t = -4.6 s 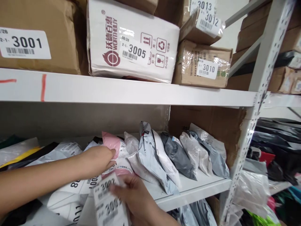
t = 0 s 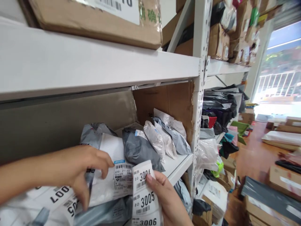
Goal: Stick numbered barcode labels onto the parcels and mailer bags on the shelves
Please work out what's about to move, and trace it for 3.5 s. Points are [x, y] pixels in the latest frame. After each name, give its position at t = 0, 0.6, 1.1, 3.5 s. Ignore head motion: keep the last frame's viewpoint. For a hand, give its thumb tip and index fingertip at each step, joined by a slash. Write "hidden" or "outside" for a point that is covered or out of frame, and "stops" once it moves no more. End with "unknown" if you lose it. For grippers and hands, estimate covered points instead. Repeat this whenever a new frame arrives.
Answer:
long strip of numbered barcode labels: [143, 201] [129, 221] [103, 220] [169, 207]
white mailer bag: hidden [99, 179] [133, 183] [133, 183]
dark gray mailer bag: [140, 149] [140, 149] [140, 149] [144, 154]
barcode label 3004: [143, 176] [132, 174] [108, 183] hidden
barcode label 3005: [144, 203] [127, 209] [101, 220] hidden
right hand: [145, 173]/[137, 173] [135, 175]/[133, 168] [111, 183]/[109, 187] unknown

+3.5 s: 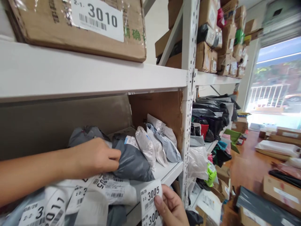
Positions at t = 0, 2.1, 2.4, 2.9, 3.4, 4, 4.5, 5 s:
long strip of numbered barcode labels: [151, 217] [156, 205] [50, 210] [101, 201] outside outside [139, 182] [137, 190]
white mailer bag: [113, 188] [113, 188] [103, 174] [108, 176] [104, 172] [105, 176] [111, 172] [117, 169]
dark gray mailer bag: [132, 160] [134, 164] [128, 161] [126, 158] [128, 157] stops
barcode label 3005: hidden [125, 169] [125, 169] [125, 163] [122, 168] [132, 157] [137, 153] [136, 155]
left hand: [110, 159]/[108, 170] [125, 167]/[118, 158] [90, 180]/[95, 170] [113, 170]/[115, 163] [74, 196]/[89, 187] [70, 195]/[84, 190] unknown

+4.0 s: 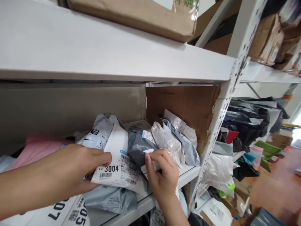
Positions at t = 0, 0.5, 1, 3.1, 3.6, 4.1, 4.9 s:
long strip of numbered barcode labels: [63, 212] [153, 178] [150, 185] hidden hidden hidden [64, 207]
white mailer bag: [119, 162] [124, 160] [129, 158] [129, 158] [129, 158] [122, 155] [119, 139]
barcode label 3004: [109, 171] [109, 171] [109, 171] [109, 171] [109, 171] [109, 171] [106, 166]
barcode label 3005: [149, 151] [153, 149] [152, 151] [127, 223] outside outside outside
right hand: [149, 156]/[145, 159] [155, 153]/[152, 157] [156, 154]/[152, 161] outside unknown

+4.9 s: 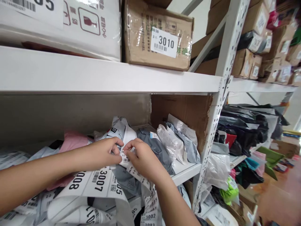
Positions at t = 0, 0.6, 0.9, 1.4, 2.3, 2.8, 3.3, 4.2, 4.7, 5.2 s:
long strip of numbered barcode labels: [99, 182] [103, 178] [109, 176] [99, 174] [56, 198] [63, 195] [81, 184] [92, 190] [95, 193] [67, 215]
light blue Nike mailer bag: [118, 132] [118, 132] [118, 132] [112, 133] [107, 160] [103, 160] [109, 146] [117, 174] [119, 175] [113, 175]
white mailer bag: [130, 138] [130, 141] [131, 141] [132, 155] [127, 141] stops
barcode label 3004: [125, 156] [125, 160] [128, 161] [167, 192] hidden hidden hidden hidden hidden hidden
left hand: [119, 159]/[123, 148] [129, 154]/[123, 155] [132, 157]/[129, 154] [123, 156]/[123, 152] [89, 168]/[85, 165] [91, 168]/[88, 164] [103, 164]/[99, 163] [100, 160]/[101, 160] [99, 160]/[100, 163] [89, 167]/[104, 147]
right hand: [127, 151]/[123, 152] [132, 156]/[129, 158] [137, 162]/[133, 164] [177, 186]/[175, 189] [163, 204]/[168, 196] [159, 194]/[170, 201] [114, 162]/[100, 156] [107, 153]/[103, 155] [107, 153]/[106, 154] [104, 164]/[100, 156]

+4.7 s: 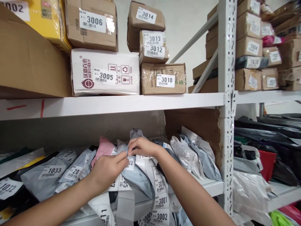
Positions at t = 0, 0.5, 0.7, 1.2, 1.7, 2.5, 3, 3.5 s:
long strip of numbered barcode labels: [120, 185] [105, 192] [106, 183] [103, 183] [108, 178] [106, 185] stops
light blue Nike mailer bag: [137, 173] [134, 170] [134, 171] [132, 155] [133, 146] [132, 154] [131, 156] [133, 160]
barcode label 3003: [129, 163] [129, 163] [128, 164] [128, 163] [126, 160] [130, 160] [133, 163] [143, 172]
left hand: [123, 160]/[124, 163] [117, 163]/[127, 150] [121, 161]/[124, 164] [121, 158]/[124, 161] [122, 159]/[125, 162] [124, 157]/[124, 162] [122, 158]/[121, 164] [121, 160]/[120, 167]
right hand: [129, 155]/[128, 156] [127, 162]/[124, 156] [127, 161]/[125, 162] [131, 159]/[128, 161] [126, 157]/[122, 150] [133, 163]/[129, 162] [138, 168]/[133, 167] [154, 175]/[147, 176]

